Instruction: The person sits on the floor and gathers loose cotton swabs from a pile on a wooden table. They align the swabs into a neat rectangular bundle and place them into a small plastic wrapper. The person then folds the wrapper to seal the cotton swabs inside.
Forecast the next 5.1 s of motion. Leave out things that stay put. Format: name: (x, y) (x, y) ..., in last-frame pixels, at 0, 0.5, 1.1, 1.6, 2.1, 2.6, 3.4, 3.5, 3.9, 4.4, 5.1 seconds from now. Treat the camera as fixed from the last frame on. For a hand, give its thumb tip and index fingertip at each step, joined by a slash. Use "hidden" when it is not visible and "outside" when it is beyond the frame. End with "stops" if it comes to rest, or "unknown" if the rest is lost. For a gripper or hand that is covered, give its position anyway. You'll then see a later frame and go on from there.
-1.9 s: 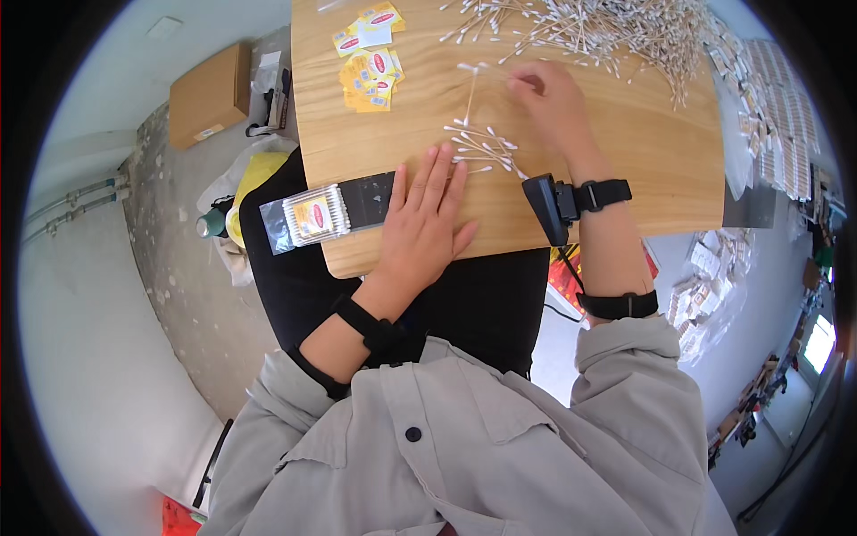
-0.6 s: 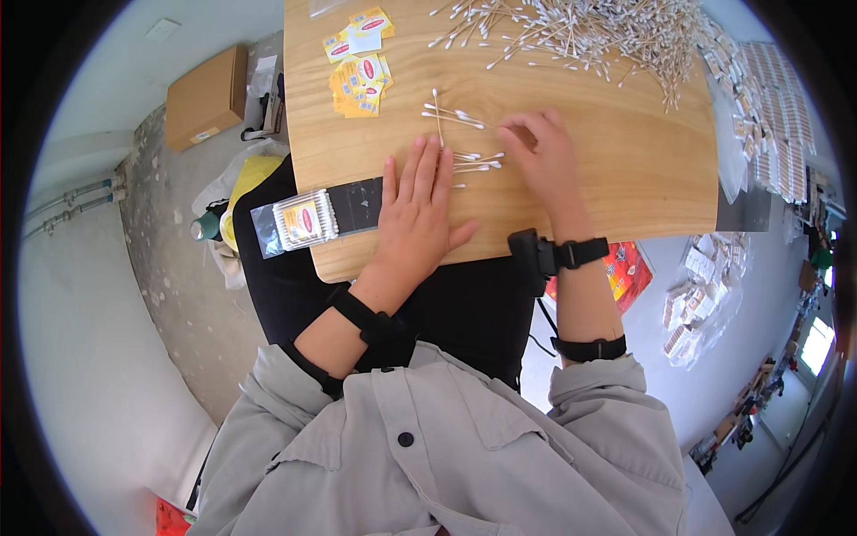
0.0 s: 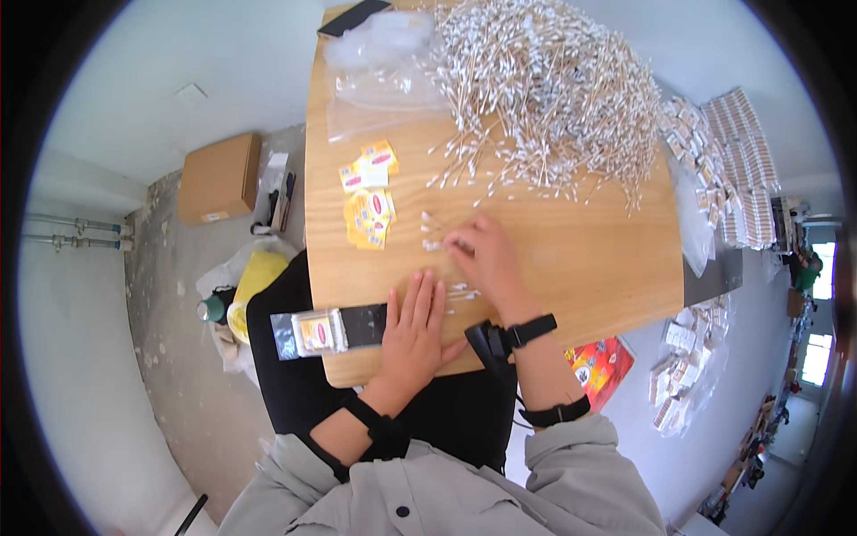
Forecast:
bunch of cotton swabs: (455, 288) (453, 278) (446, 281) (443, 287) (444, 284) (444, 286) (441, 282) (447, 283) (448, 278) (438, 275) (439, 275)
left hand: (462, 343)/(439, 283) (458, 325)/(434, 244) (449, 340)/(426, 257) (448, 345)/(426, 258) (443, 344)/(428, 258) (445, 343)/(430, 264) (436, 315)/(418, 258) (447, 324)/(428, 261) (457, 331)/(435, 260) (439, 327)/(406, 252) (434, 364)/(404, 288)
right hand: (451, 252)/(452, 244) (472, 270)/(467, 259) (458, 245)/(459, 231) (463, 268)/(465, 259) (465, 269)/(467, 262) (467, 273)/(470, 267) (470, 269)/(466, 254) (479, 284)/(477, 269) (487, 286)/(488, 279) (458, 251)/(461, 246) (470, 309)/(474, 298)

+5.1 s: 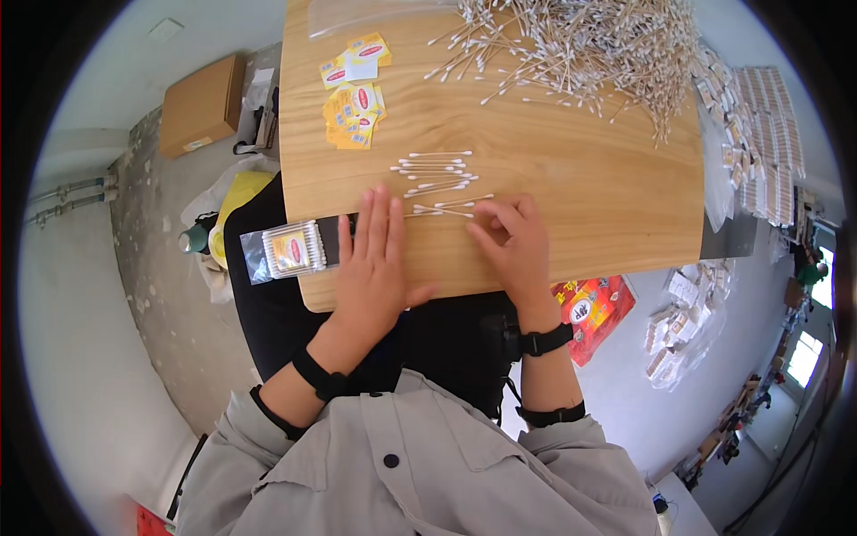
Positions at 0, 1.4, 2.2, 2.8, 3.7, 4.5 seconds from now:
bunch of cotton swabs: (438, 182) (441, 179) (427, 188) (431, 187) (374, 230) (361, 230)
left hand: (429, 286)/(395, 195) (457, 237)/(413, 153) (437, 250)/(377, 170) (448, 244)/(412, 163) (409, 276)/(352, 209) (400, 274)/(347, 209)
right hand: (473, 224)/(478, 211) (510, 166)/(486, 137) (499, 159)/(479, 131) (490, 159)/(469, 129) (406, 199)/(415, 170) (377, 195)/(386, 162)

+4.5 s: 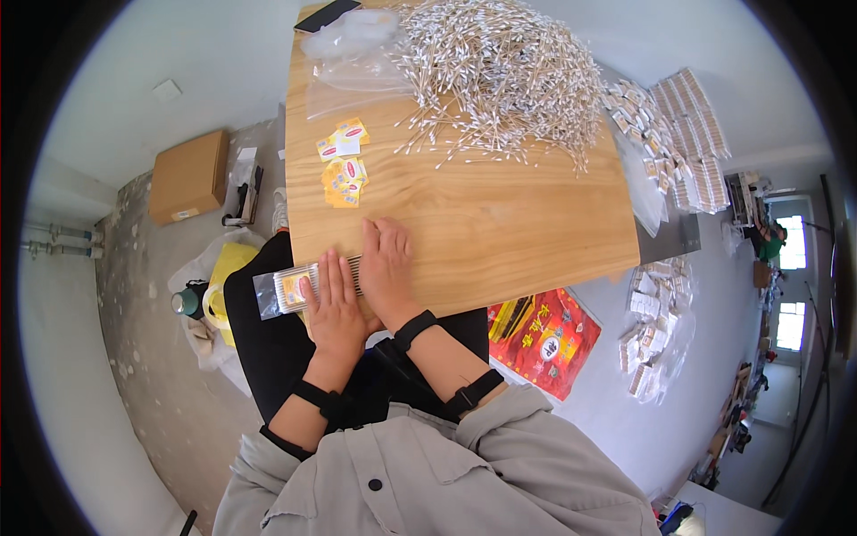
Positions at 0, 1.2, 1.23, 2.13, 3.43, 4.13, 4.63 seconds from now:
bunch of cotton swabs: (352, 275) (358, 274) (358, 275) (349, 276) (351, 277) (333, 278) (337, 278)
left hand: (385, 313)/(340, 258) (394, 324)/(351, 269) (393, 324)/(350, 268) (345, 304)/(323, 257) (276, 268)/(287, 274) stops
right hand: (364, 246)/(370, 219) (369, 240)/(370, 217) (369, 240)/(370, 217) (372, 241)/(366, 218) (371, 242)/(365, 215) (347, 244)/(343, 217) (355, 255)/(355, 233)

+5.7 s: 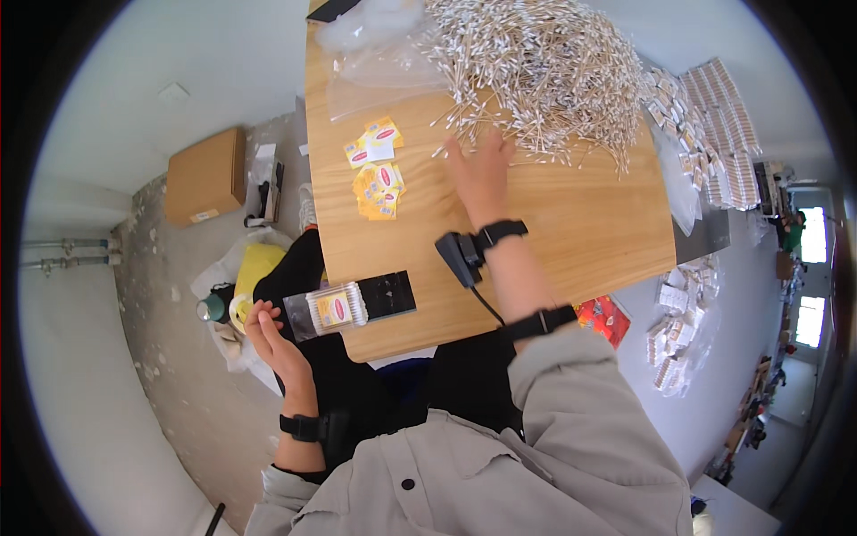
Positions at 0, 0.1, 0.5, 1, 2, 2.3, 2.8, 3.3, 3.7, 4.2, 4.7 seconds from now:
bunch of cotton swabs: (462, 130) (468, 122) (467, 151) (471, 211) (489, 203) (489, 213) (480, 237) (471, 238) (478, 234) (478, 240) (482, 241)
left hand: (262, 313)/(266, 300) (273, 314)/(269, 299) (393, 311)/(390, 297) (448, 227)/(445, 189) (484, 249)/(479, 197) (475, 253)/(480, 214) (463, 261)/(455, 216) (483, 273)/(456, 219) (490, 287)/(462, 219) (496, 276)/(463, 204) (486, 299)/(466, 218)
right hand: (457, 146)/(488, 135) (460, 132)/(491, 124) (482, 180)/(486, 171) (495, 237)/(495, 227) (502, 212)/(494, 190) (510, 190)/(503, 180) (508, 202)/(501, 187) (476, 213)/(478, 205) (500, 209)/(499, 203) (489, 223)/(488, 213) (494, 276)/(500, 263)

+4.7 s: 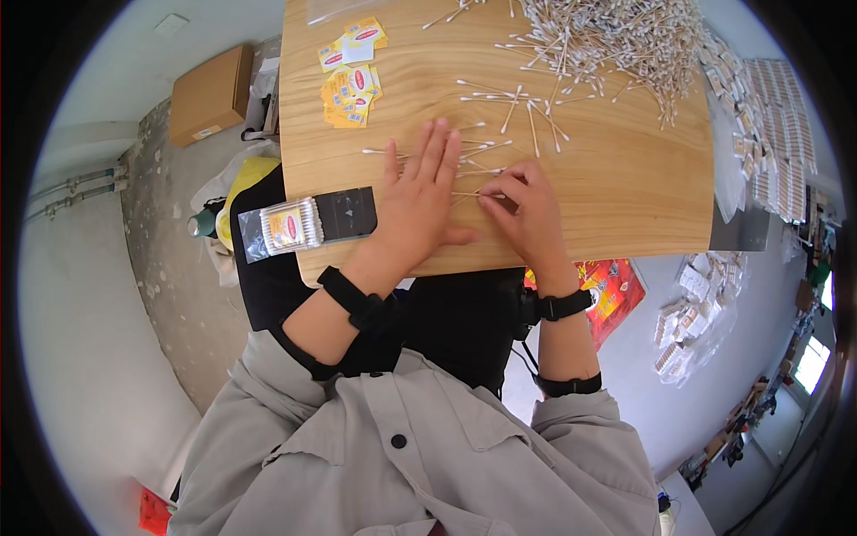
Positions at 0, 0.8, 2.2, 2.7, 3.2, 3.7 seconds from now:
bunch of cotton swabs: (469, 161) (454, 159) (457, 162) (456, 164) (464, 169) (450, 176)
left hand: (470, 232)/(451, 132) (459, 225)/(439, 139) (465, 217)/(448, 119) (459, 223)/(445, 120) (456, 224)/(444, 130) (458, 214)/(418, 137)
right hand: (481, 205)/(488, 190) (535, 160)/(541, 153) (478, 162)/(478, 152) (477, 130)/(482, 125) (556, 145)/(546, 131) (497, 152)/(494, 130)

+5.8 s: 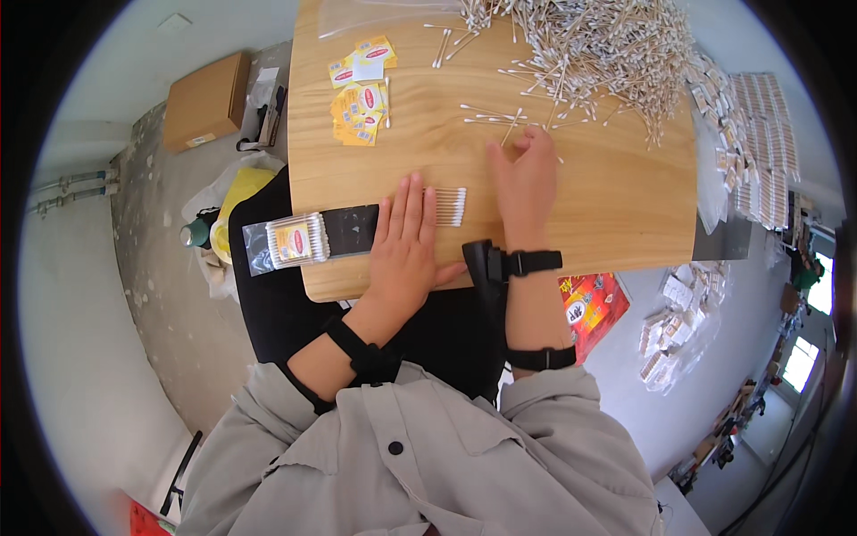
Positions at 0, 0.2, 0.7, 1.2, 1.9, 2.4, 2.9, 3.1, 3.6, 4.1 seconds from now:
left hand: (460, 265)/(428, 187) (461, 267)/(430, 187) (456, 270)/(430, 190) (464, 269)/(432, 189) (461, 269)/(425, 187) (428, 230)/(396, 153) (427, 246)/(404, 160) (431, 250)/(410, 160) (432, 257)/(398, 165) (436, 255)/(394, 165)
right hand: (507, 147)/(528, 134) (521, 154)/(535, 145) (397, 108)/(411, 101) (462, 146)/(462, 142) (476, 161)/(476, 153) (463, 179)/(468, 158) (461, 170)/(462, 166) (471, 162)/(466, 154) (502, 173)/(479, 148) (498, 171)/(476, 145)

